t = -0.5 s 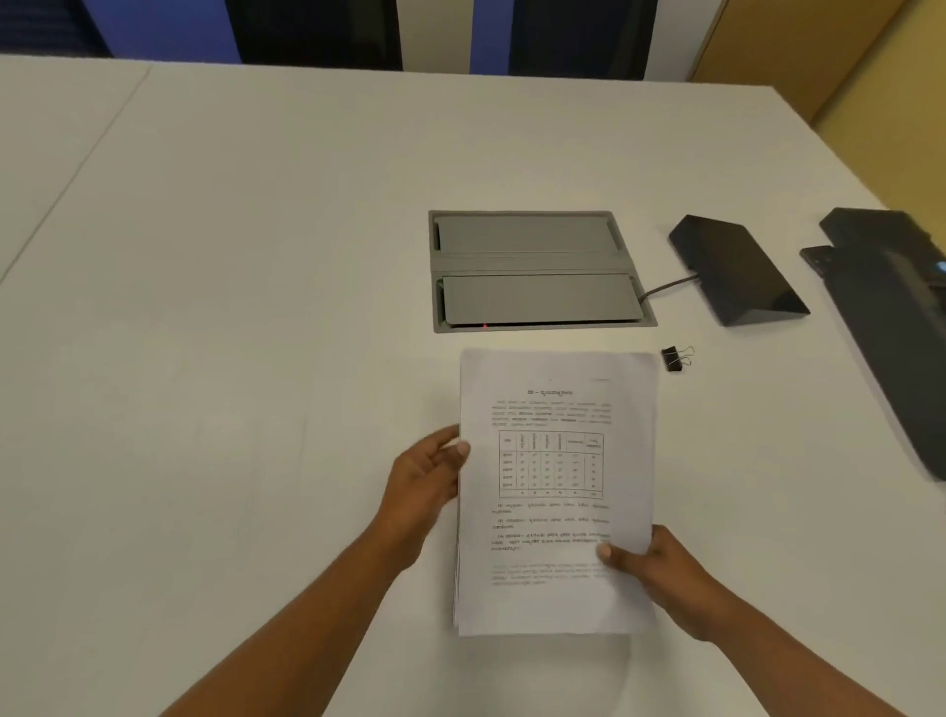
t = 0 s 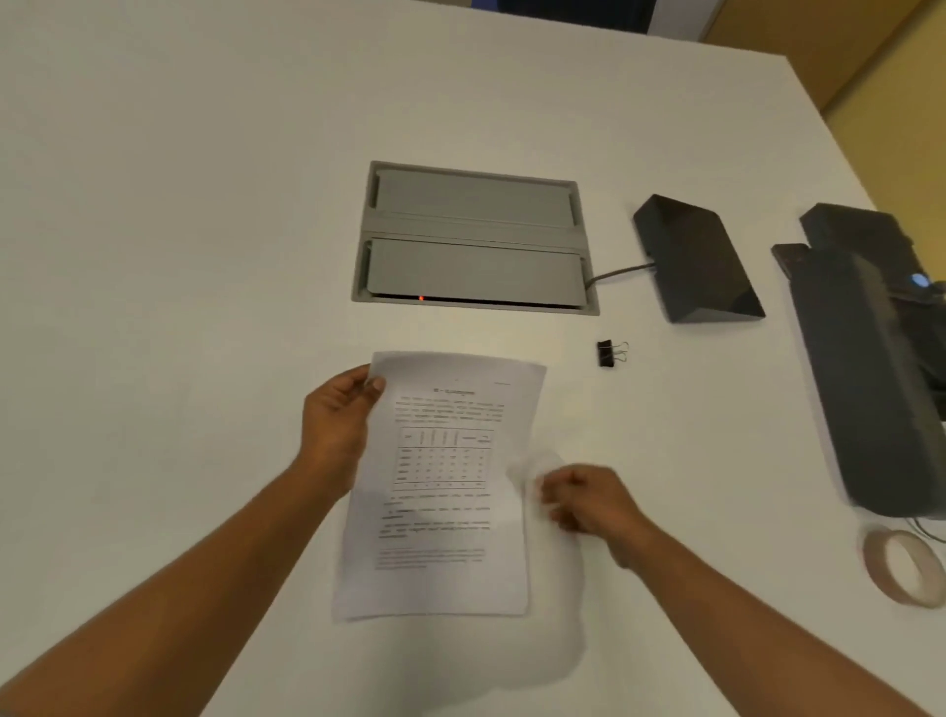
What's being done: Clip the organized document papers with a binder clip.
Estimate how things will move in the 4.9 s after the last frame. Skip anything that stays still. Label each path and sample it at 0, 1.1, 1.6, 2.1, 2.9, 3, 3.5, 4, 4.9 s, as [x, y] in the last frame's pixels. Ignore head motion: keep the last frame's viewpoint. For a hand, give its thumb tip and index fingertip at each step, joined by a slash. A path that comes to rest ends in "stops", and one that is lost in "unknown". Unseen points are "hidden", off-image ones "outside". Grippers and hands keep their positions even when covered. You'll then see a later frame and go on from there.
stack of printed papers: [440, 485] [439, 478] [440, 484] [442, 486] [445, 484] [447, 485] [448, 472] [439, 444] [425, 436]
black binder clip: [606, 353] [536, 366] [450, 369] [440, 353] [438, 357] [439, 359] [405, 347] [397, 326] [378, 331]
left hand: [381, 382]/[389, 369] [382, 379]/[392, 367] [390, 381]/[398, 370] [393, 381]/[401, 370] [411, 379]/[423, 368] [410, 380]/[422, 370] [383, 379]/[390, 368] [380, 411]/[348, 377] [386, 492]/[362, 427]
right hand: [539, 487]/[539, 493] [542, 363]/[553, 362] [458, 379]/[462, 359] [444, 369]/[468, 352] [440, 378]/[452, 347] [437, 381]/[439, 338] [519, 404]/[509, 409] [499, 397]/[501, 399] [459, 461]/[491, 411]

